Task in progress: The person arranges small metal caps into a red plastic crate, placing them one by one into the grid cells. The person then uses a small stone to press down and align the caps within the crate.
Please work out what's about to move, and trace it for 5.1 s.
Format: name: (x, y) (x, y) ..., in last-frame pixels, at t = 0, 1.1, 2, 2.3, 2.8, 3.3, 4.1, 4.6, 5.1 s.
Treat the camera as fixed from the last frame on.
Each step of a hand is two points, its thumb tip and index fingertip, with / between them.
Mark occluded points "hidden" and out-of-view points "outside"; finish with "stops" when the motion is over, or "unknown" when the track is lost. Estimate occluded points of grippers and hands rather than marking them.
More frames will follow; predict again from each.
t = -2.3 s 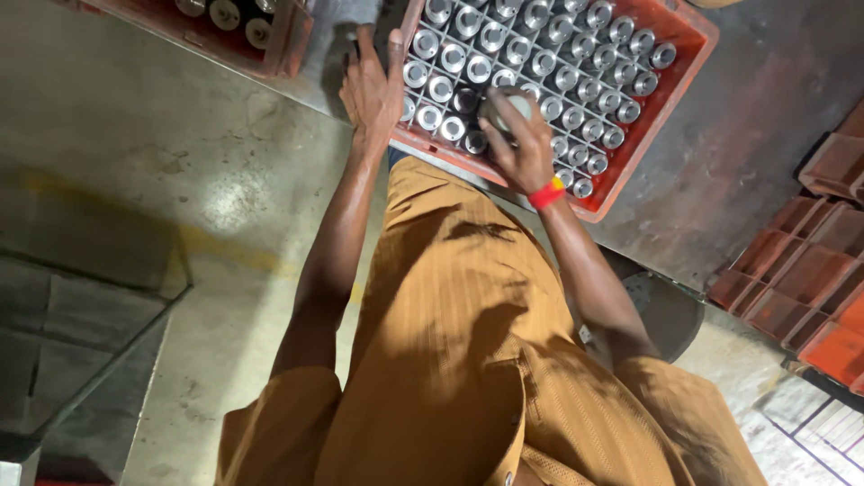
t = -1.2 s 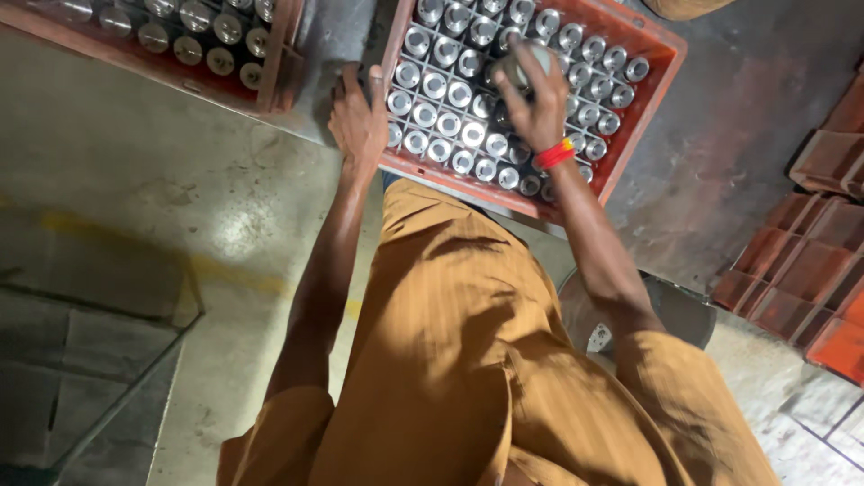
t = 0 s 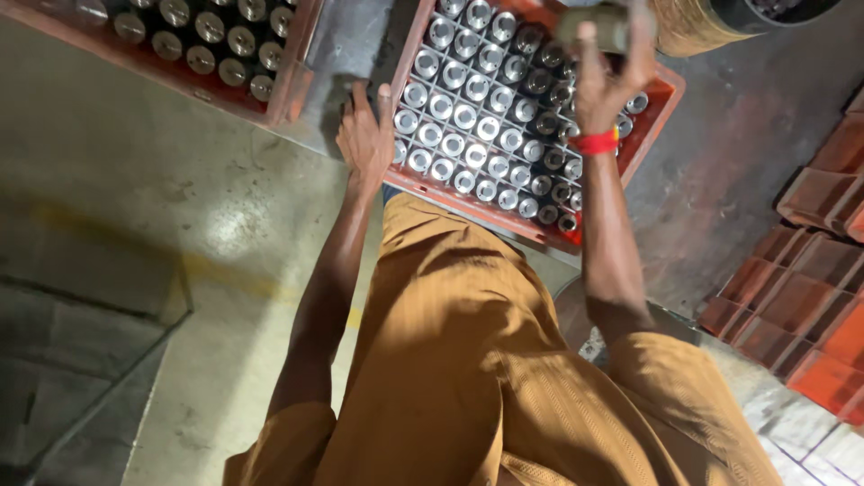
pale cylindrical stone: (597, 30) (501, 58) (562, 104) (532, 85) (476, 118) (483, 147) (501, 180) (487, 147) (473, 102)
left hand: (385, 87)/(361, 81) (408, 117)/(392, 109) (404, 114)/(393, 103) (398, 103)/(385, 94) (414, 104)/(401, 94) (422, 107)/(409, 96) (417, 109)/(405, 100) (417, 110)/(405, 102) (412, 101)/(402, 95)
right hand: (567, 31)/outside (489, 53)/(514, 18) (550, 108)/(600, 83) (504, 90)/(534, 63) (470, 118)/(487, 97) (475, 153)/(494, 133) (471, 188)/(488, 170) (464, 148)/(477, 128) (459, 113)/(478, 87)

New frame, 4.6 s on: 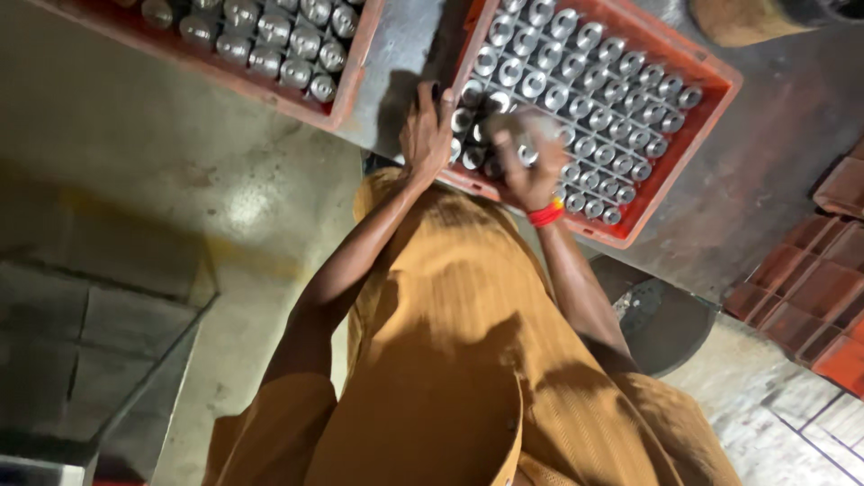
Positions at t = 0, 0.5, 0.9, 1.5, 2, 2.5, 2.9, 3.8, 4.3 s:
pale cylindrical stone: (521, 132) (509, 85) (515, 121) (530, 91) (533, 24) outside outside (547, 41) (544, 38)
left hand: (447, 92)/(433, 84) (443, 83)/(430, 76) (431, 83)/(424, 74) (426, 79)/(423, 72) (427, 78)/(409, 75) (426, 76)/(408, 74) (427, 78)/(411, 74) (417, 80)/(399, 77) (405, 84)/(393, 79)
right hand: (497, 132)/(511, 113) (493, 97)/(515, 70) (488, 138)/(504, 119) (506, 97)/(524, 76) (535, 17)/outside outside outside (533, 41)/(558, 5) (526, 36)/(549, 6)

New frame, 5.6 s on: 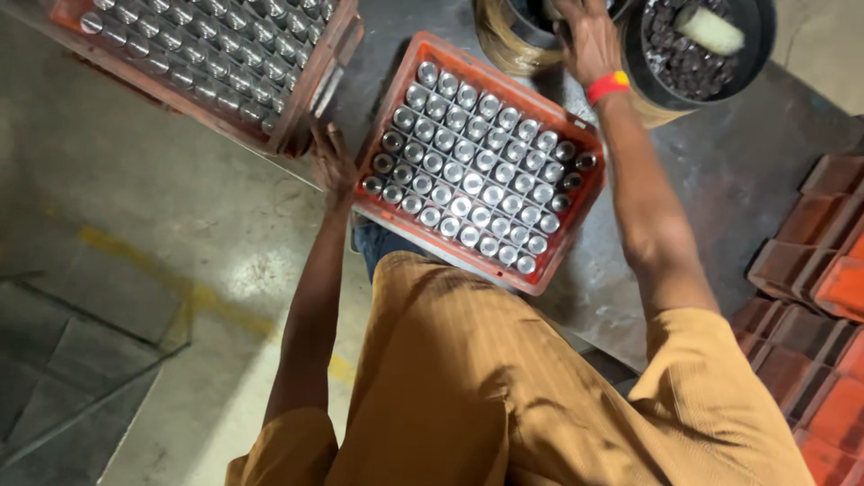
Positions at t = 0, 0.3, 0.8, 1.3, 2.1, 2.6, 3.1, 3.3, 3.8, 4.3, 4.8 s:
silver metal cap: (428, 73) (428, 73) (428, 73) (451, 85) (442, 93) (443, 80) stops
silver metal cap: (448, 84) (448, 84) (448, 84) (466, 90) (490, 131) (464, 90) stops
silver metal cap: (467, 94) (467, 94) (467, 94) (467, 94) (467, 94) (467, 94) (481, 96) (486, 102) stops
silver metal cap: (489, 105) (489, 105) (489, 105) hidden hidden hidden (505, 115) (542, 128) (507, 120) stops
silver metal cap: (528, 130) (528, 130) (528, 130) (528, 130) (528, 130) (528, 130) (528, 130) (528, 130) (528, 130) (547, 134) (567, 157)
left hand: (341, 119)/(318, 96) (373, 148)/(343, 124) (409, 213)/(418, 206) (476, 118)/(477, 90) (467, 94)/(463, 85) (461, 133)/(468, 117) (507, 120)/(498, 95) (495, 99)/(491, 91) (480, 136)/(495, 118) (544, 139)/(533, 113) (529, 137)/(524, 114)
right hand: (548, 26)/outside (495, 160)/(498, 147) (418, 232)/(424, 219) (485, 122)/(500, 108) (524, 120)/(512, 131) (493, 138)/(500, 126) (506, 124)/(516, 115) (585, 133)/(573, 119) (510, 148)/(518, 128) (533, 135)/(546, 131) (551, 151)/(570, 142)

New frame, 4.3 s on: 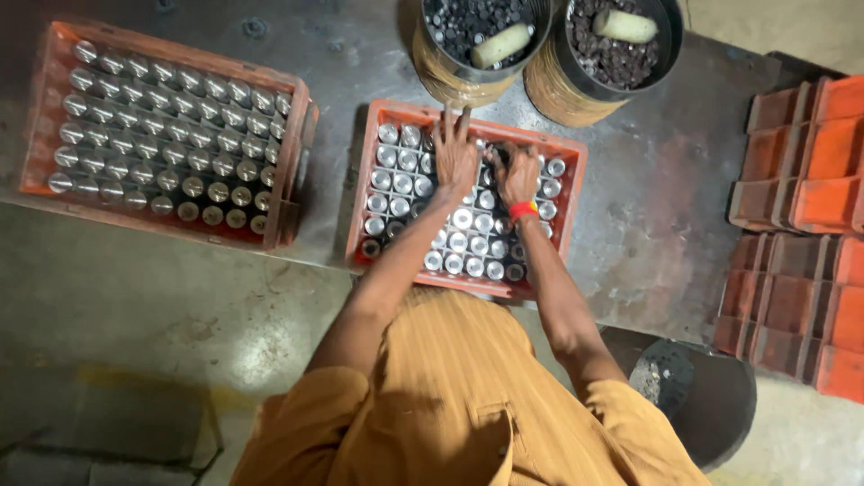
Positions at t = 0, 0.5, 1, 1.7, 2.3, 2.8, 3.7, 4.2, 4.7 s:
silver metal cap: (497, 154) (520, 168) hidden hidden (497, 153) stops
silver metal cap: (531, 165) (532, 165) (532, 164) (556, 176) (537, 163) stops
silver metal cap: (556, 167) (556, 167) hidden hidden (548, 167) (570, 185) (565, 167) stops
silver metal cap: hidden (380, 156) (380, 156) (380, 156) (380, 156) (380, 156) (401, 153) (402, 180) (402, 155)
silver metal cap: hidden (400, 160) (400, 160) (400, 160) (400, 160) (407, 158) (420, 156) (468, 174) (422, 160)
silver metal cap: hidden hidden hidden (369, 178) (369, 178) hidden hidden hidden (397, 179)
silver metal cap: hidden hidden hidden (391, 182) (391, 182) hidden hidden hidden (427, 186)
left hand: (493, 149)/(476, 128) (480, 152)/(468, 132) (506, 167)/(507, 142) (515, 158)/(508, 135) (465, 177)/(468, 167) (426, 193)/(427, 185) (412, 158)/(398, 132) (398, 152)/(396, 145) (399, 194)/(399, 170)
right hand: (483, 149)/(493, 142) (504, 159)/(518, 145) (521, 164)/(527, 150) (536, 164)/(548, 153) (537, 164)/(554, 155) (551, 179)/(571, 169) (409, 156)/(420, 144) (475, 147)/(470, 140) (426, 192)/(428, 176)

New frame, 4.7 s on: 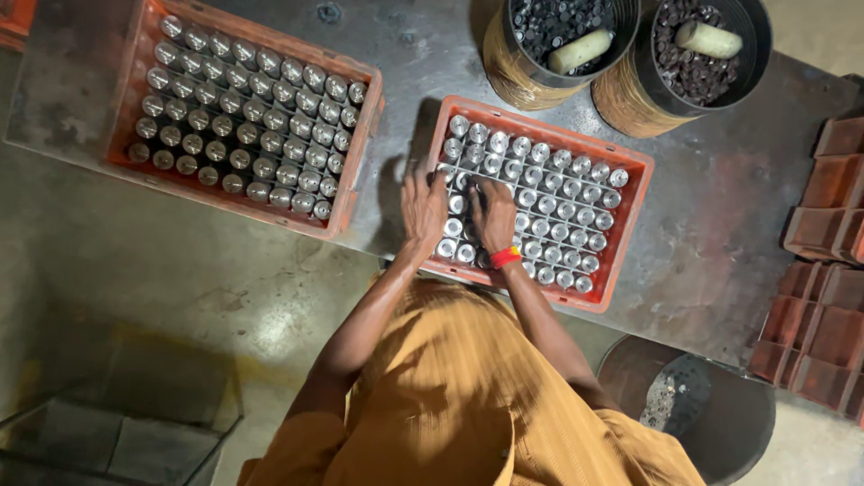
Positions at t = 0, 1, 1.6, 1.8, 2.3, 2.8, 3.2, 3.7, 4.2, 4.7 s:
silver metal cap: hidden hidden (464, 209) (498, 210) (459, 202) stops
silver metal cap: hidden hidden hidden hidden (455, 225) (475, 228) (468, 236) (454, 225) stops
silver metal cap: (447, 247) (447, 247) (447, 247) (447, 247) hidden hidden hidden (445, 248) (496, 242) (456, 247)
left hand: (443, 187)/(445, 164) (441, 207)/(451, 181) (444, 200)/(432, 184) (432, 193)/(425, 189) (430, 227)/(437, 206) (437, 220)/(429, 203) (441, 239)/(436, 216) (430, 239)/(436, 232) (427, 211)/(435, 211) (422, 253)/(440, 235)
right hand: (471, 188)/(475, 172) (466, 207)/(474, 182) (463, 210)/(470, 199) (506, 198)/(501, 191) (463, 229)/(465, 211) (482, 224)/(483, 220) (462, 243)/(471, 225) (449, 253)/(452, 240) (508, 230)/(498, 220) (466, 249)/(465, 235)

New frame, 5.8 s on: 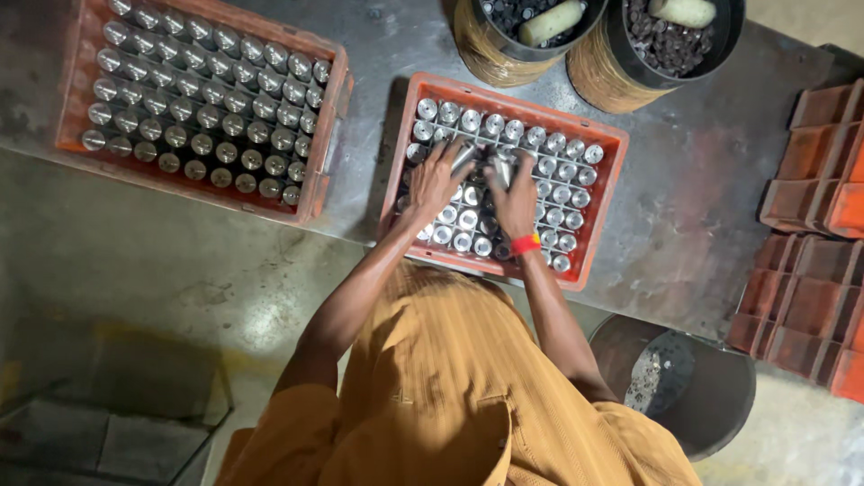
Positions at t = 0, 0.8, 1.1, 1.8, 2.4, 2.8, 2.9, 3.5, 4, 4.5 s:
silver metal cap: (501, 169) (487, 149) stops
silver metal cap: hidden (510, 178) (502, 188) (480, 174) stops
left hand: (469, 166)/(464, 143) (460, 157)/(453, 147) (462, 186)/(455, 167) (467, 193)/(455, 177) (447, 221)/(463, 203) (459, 219)/(447, 201) (456, 221)/(445, 206) (441, 236)/(449, 220) (447, 241)/(438, 229) (437, 253)/(442, 236)
right hand: (491, 172)/(505, 155) (530, 169)/(531, 160) (493, 187)/(505, 172) (486, 206)/(496, 196) (480, 229)/(483, 204) (462, 228)/(471, 225) (482, 230)/(489, 221) (475, 239)/(481, 226) (478, 249)/(481, 241) (474, 258)/(480, 245)

